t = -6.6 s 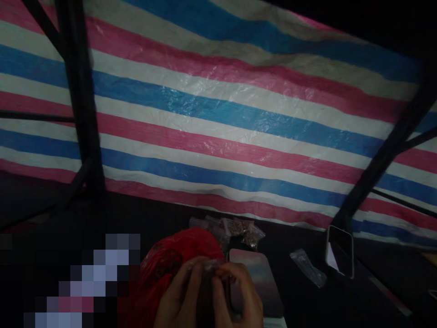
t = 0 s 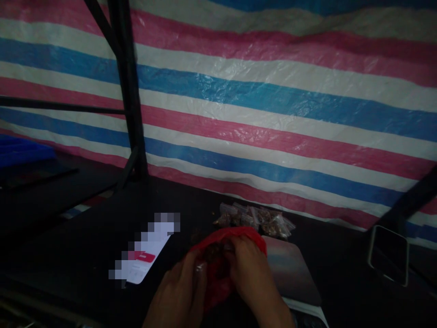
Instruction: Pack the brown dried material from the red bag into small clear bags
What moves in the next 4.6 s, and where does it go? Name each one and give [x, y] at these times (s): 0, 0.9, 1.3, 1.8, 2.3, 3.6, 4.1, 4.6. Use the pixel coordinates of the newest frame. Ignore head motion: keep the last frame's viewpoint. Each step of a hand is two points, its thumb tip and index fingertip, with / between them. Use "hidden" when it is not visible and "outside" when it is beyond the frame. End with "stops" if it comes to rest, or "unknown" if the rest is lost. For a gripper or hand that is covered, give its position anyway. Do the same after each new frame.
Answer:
red plastic bag: [220, 260] [225, 254] [220, 258] [219, 262] [222, 259] [218, 254] [218, 250] [223, 255]
small clear zip bag: [200, 270] [188, 248] [187, 249] [189, 245] [191, 236] [178, 241] [177, 240] [181, 249]
left hand: [200, 270]/[201, 262] [204, 250]/[192, 233] [205, 245]/[190, 235] [206, 243]/[195, 233] [206, 240]/[196, 228] [197, 234]/[183, 228] [197, 232]/[185, 227] [204, 239]/[188, 234]
right hand: [233, 254]/[224, 242] [241, 261]/[221, 243] [240, 266]/[219, 247] [234, 265]/[219, 247] unknown

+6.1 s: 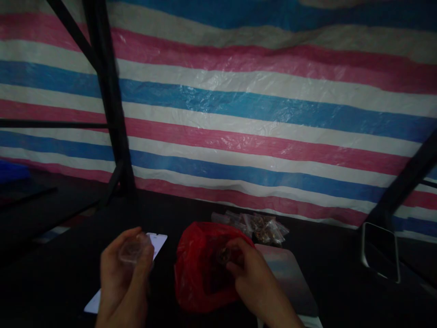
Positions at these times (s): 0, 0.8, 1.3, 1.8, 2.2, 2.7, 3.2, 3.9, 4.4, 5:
small clear zip bag: hidden [208, 269] [204, 266] [200, 267] [196, 268] [183, 275] [168, 283] [172, 290] [176, 279] [178, 274]
clear plastic scoop: [226, 256] [217, 261] [212, 260] [206, 259] [205, 260] [228, 265] [224, 254] [217, 265] [224, 257] [232, 248]
right hand: [233, 268]/[221, 252] [227, 276]/[200, 260] [226, 274]/[193, 250] [220, 267]/[195, 252] [218, 263]/[189, 256] [243, 276]/[218, 260] [236, 269]/[215, 246] [232, 279]/[210, 267] [238, 286]/[210, 268] [238, 258]/[222, 235]

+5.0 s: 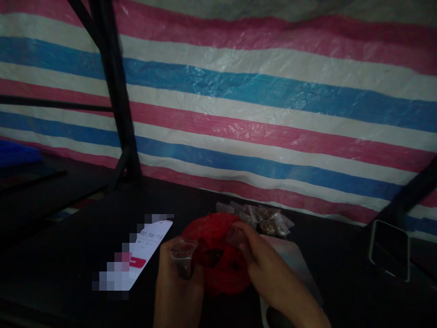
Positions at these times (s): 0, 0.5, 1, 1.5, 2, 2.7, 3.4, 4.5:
red plastic bag: [217, 253] [217, 253] [217, 253] [217, 253] [211, 256] [209, 257] [211, 255] [208, 253]
small clear zip bag: [183, 258] [187, 261] [192, 263] [186, 265] [182, 259] [177, 247] [182, 261] [171, 252]
clear plastic scoop: [237, 237] [226, 252] [218, 250] [228, 267] [218, 260] [215, 257] hidden [216, 255]
left hand: [198, 256]/[186, 242] [199, 261]/[189, 246] [204, 261]/[197, 249] [196, 265]/[186, 249] [202, 264]/[190, 243] [204, 253]/[192, 242] [205, 275]/[191, 245] [194, 262]/[181, 239]
right hand: [243, 247]/[227, 224] [236, 261]/[213, 246] [226, 256]/[211, 240] [233, 271]/[215, 264] [233, 271]/[212, 253] [225, 266]/[209, 255] [232, 272]/[210, 257] [225, 270]/[207, 252]

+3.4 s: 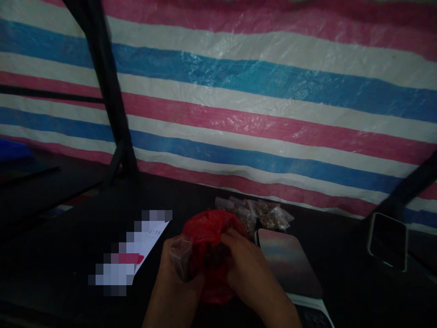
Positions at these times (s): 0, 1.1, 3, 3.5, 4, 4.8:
red plastic bag: [210, 251] [207, 248] hidden [219, 260] [210, 259] [203, 260]
small clear zip bag: [181, 256] [168, 248] hidden [177, 259] [171, 255] [170, 253]
clear plastic scoop: hidden [216, 250] [221, 264] [226, 253] [217, 264] hidden
left hand: [205, 270]/[190, 240] [193, 257]/[179, 234] unknown
right hand: [232, 266]/[209, 252] [225, 265]/[206, 247] [232, 272]/[215, 255] [243, 266]/[222, 251] [231, 274]/[207, 259] [224, 275]/[203, 255]

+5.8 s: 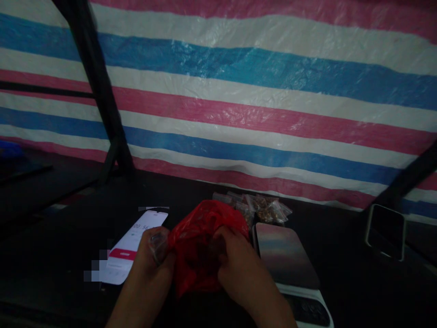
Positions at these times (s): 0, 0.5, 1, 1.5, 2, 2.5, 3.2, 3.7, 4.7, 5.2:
red plastic bag: [202, 248] [203, 245] [204, 243] [205, 230] [201, 241] [230, 236] stops
small clear zip bag: [158, 247] [162, 246] [168, 247] [173, 248] [164, 247] [161, 247] [187, 246] [191, 234] [281, 250] [281, 250]
clear plastic scoop: hidden hidden [220, 240] [212, 234] [229, 231] [226, 227] [195, 233] hidden hidden hidden
right hand: [230, 265]/[212, 246] [226, 257]/[211, 239] [222, 254]/[207, 235] [213, 243]/[209, 228] [232, 239]/[224, 227] [229, 237]/[218, 219] [216, 238]/[187, 217] [201, 247]/[197, 228] [327, 219]/[312, 219] [302, 231]/[292, 229]

